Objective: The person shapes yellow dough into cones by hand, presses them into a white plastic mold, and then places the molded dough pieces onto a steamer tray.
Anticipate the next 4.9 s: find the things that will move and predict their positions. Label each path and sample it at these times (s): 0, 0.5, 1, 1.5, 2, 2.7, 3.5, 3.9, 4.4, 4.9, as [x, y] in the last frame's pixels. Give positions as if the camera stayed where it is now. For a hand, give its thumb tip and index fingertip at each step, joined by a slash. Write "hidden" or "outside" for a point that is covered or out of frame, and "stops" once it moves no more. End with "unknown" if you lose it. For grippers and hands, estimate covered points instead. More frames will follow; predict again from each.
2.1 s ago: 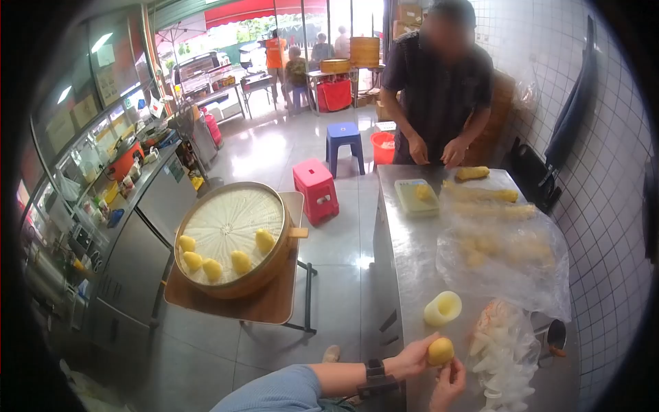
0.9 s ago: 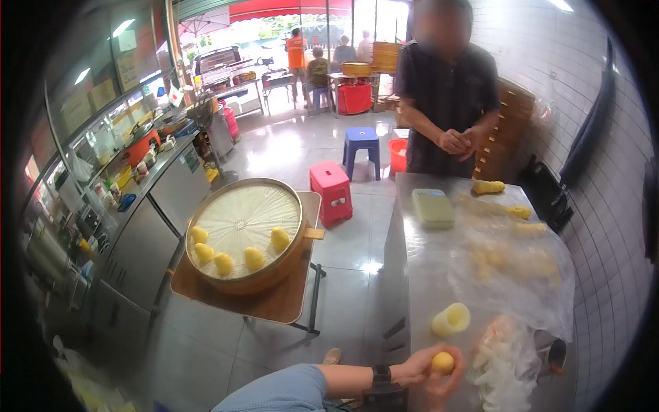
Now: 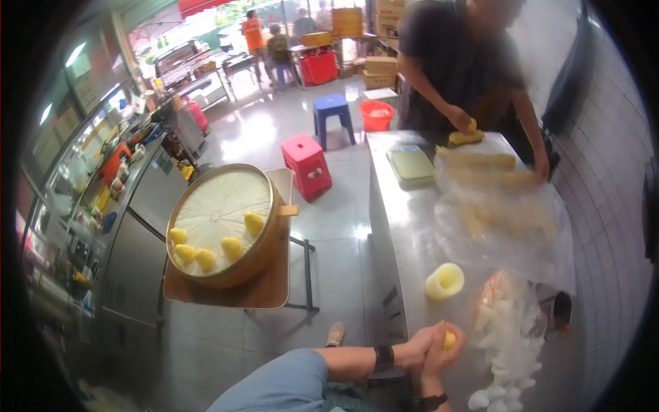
left hand: [443, 321]/[451, 330] [453, 316]/[456, 321] [461, 324]/[465, 313] [458, 313]/[463, 307] [443, 312]/[450, 309] [448, 353]/[468, 332] [458, 324]/[461, 311] [459, 326]/[462, 312] [453, 319]/[459, 308] [440, 320]/[448, 320]
right hand: [441, 329]/[448, 327] [454, 332]/[463, 330] [467, 330]/[463, 318] [479, 336]/[478, 323] [453, 358]/[456, 357] [460, 351]/[461, 351] [477, 324]/[471, 313] [466, 328]/[463, 316] [471, 330]/[469, 317] [438, 341]/[462, 328]

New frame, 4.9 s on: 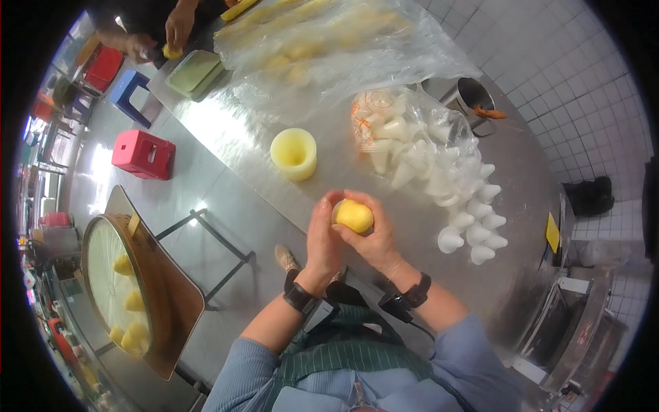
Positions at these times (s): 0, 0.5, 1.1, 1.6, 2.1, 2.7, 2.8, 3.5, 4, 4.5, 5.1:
yellow dough piece: [354, 216] [350, 226] [353, 229] [333, 263] [210, 292] [110, 335] [100, 324] [93, 315] [92, 247] [105, 242] [107, 237]
left hand: [319, 204]/[333, 193] [331, 200]/[348, 198] [329, 208]/[350, 204] [327, 228]/[348, 228] [188, 268]/[202, 266] [106, 330]/[105, 320] [107, 333]/[106, 321] [121, 357]/[117, 355] [116, 350]/[104, 345] [118, 338]/[107, 331] [120, 339]/[106, 331]
right hand: [337, 229]/[352, 195] [321, 225]/[325, 206] [337, 226]/[345, 207] [357, 212]/[343, 189] [183, 278]/[175, 255] [112, 341]/[99, 336] [103, 326]/[95, 317] [95, 315]/[90, 312] [92, 253]/[87, 240] [106, 242]/[99, 237] [122, 281]/[111, 269]

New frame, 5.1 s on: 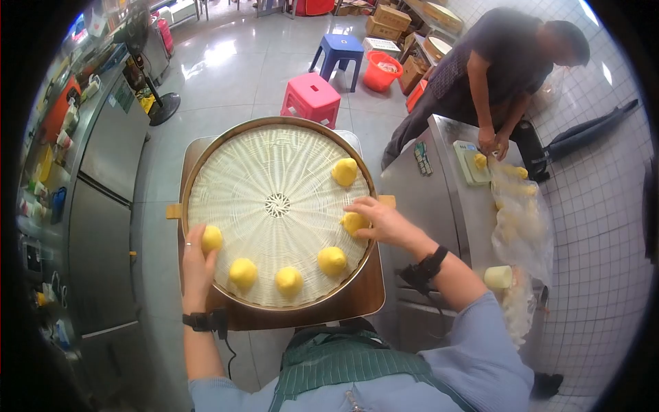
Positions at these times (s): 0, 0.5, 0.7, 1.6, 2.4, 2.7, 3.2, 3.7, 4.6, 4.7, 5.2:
yellow dough piece: hidden hidden hidden hidden hidden hidden [511, 232] [507, 233] [513, 292] [514, 291] [506, 290]
left hand: [212, 251]/[202, 224] [297, 291]/[297, 268] [293, 294]/[297, 273] [209, 234]/[209, 222] [244, 269]/[243, 252] [348, 264]/[352, 248] [493, 256]/[508, 243] [501, 231]/[512, 214] [503, 284]/[503, 278] [506, 281]/[507, 275] [504, 295]/[511, 287]
right hand: [357, 234]/[348, 209] [338, 267]/[325, 247] [328, 278]/[318, 265] [348, 281]/[344, 264] [400, 287]/[401, 273] [485, 291]/[485, 285] [504, 262]/[501, 258] [507, 240]/[509, 233] [516, 295]/[516, 282] [517, 295]/[516, 284] [506, 299]/[514, 291]

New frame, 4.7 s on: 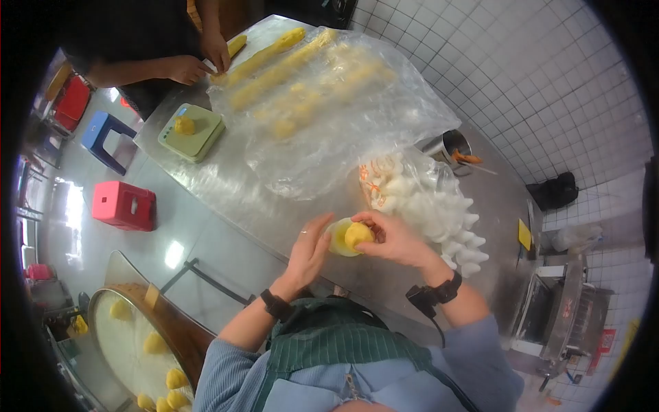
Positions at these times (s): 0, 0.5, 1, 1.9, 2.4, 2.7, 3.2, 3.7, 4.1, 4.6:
pale yellow cup-shaped mold: [342, 237] [342, 237] [342, 237] [342, 237] [351, 249] [354, 248] [353, 247] [350, 247] [349, 250] [357, 253]
white plastic cone: hidden [446, 265] [446, 265] [418, 259] [387, 257] [381, 242] [375, 240] [365, 241] [358, 242] hidden
left hand: [329, 236]/[330, 217] [345, 253]/[347, 234] [350, 236]/[350, 226] [359, 243]/[358, 224] [346, 247]/[337, 228] [353, 255]/[352, 238] [345, 245]/[343, 227] [345, 250]/[343, 229] [359, 264]/[345, 225] [369, 262]/[355, 226]
right hand: [361, 248]/[353, 223] [360, 249]/[365, 228] [400, 247]/[397, 241] [437, 252]/[421, 250] [395, 236]/[365, 235] [385, 235]/[365, 230] [378, 236]/[370, 226] [367, 241]/[366, 222] [368, 240]/[366, 226] [346, 220]/[339, 203]

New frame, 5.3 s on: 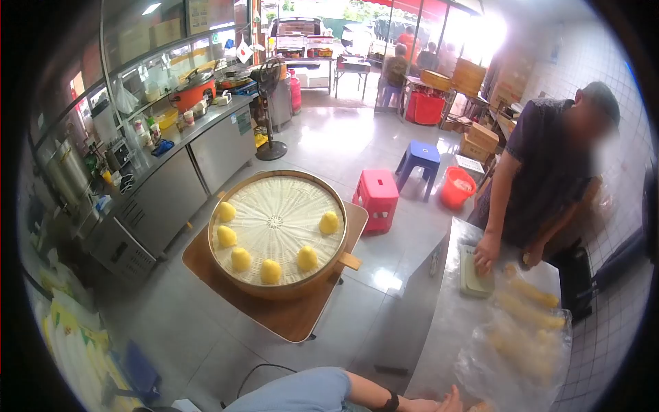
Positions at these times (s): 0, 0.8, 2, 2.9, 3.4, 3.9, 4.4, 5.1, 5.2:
pale yellow cup-shaped mold: hidden hidden outside outside outside outside outside [453, 377] [453, 377]
left hand: outside outside/[454, 411] outside outside outside outside outside [431, 386]/[437, 365] [420, 401]/[425, 386]
right hand: [444, 401]/[453, 387] [453, 397]/[461, 389] outside outside/[460, 403] outside outside outside outside outside

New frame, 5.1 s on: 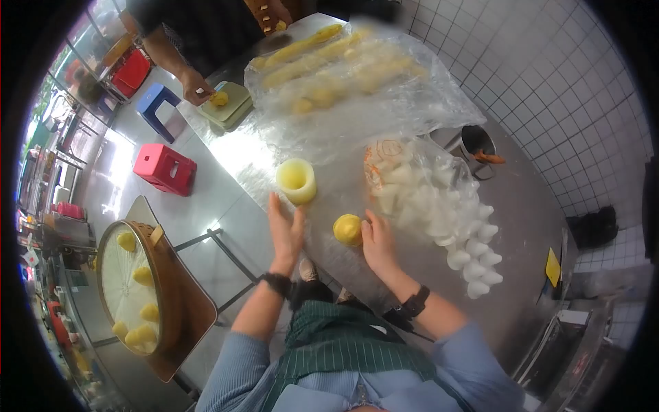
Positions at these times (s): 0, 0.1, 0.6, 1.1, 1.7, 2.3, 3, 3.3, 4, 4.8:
yellow dough piece: [348, 230] [348, 230] [348, 230] [341, 228] [340, 235] [335, 238] [302, 257] [284, 288] [184, 354] [152, 355]
left hand: [298, 208]/[273, 193] [307, 228]/[296, 213] [327, 222]/[326, 207] [334, 226]/[329, 211] [311, 231]/[311, 215] [312, 221]/[314, 209] [277, 238]/[303, 224] [259, 256]/[285, 250] [163, 334]/[176, 329] [138, 342]/[141, 333]
right hand: [366, 223]/[368, 213] [370, 219]/[372, 206] [361, 209]/[350, 199] [343, 220]/[334, 209] [362, 209]/[349, 197] [342, 222]/[334, 210] [311, 279]/[307, 236] [269, 274]/[256, 249] [166, 338]/[162, 329] [139, 354]/[127, 336]

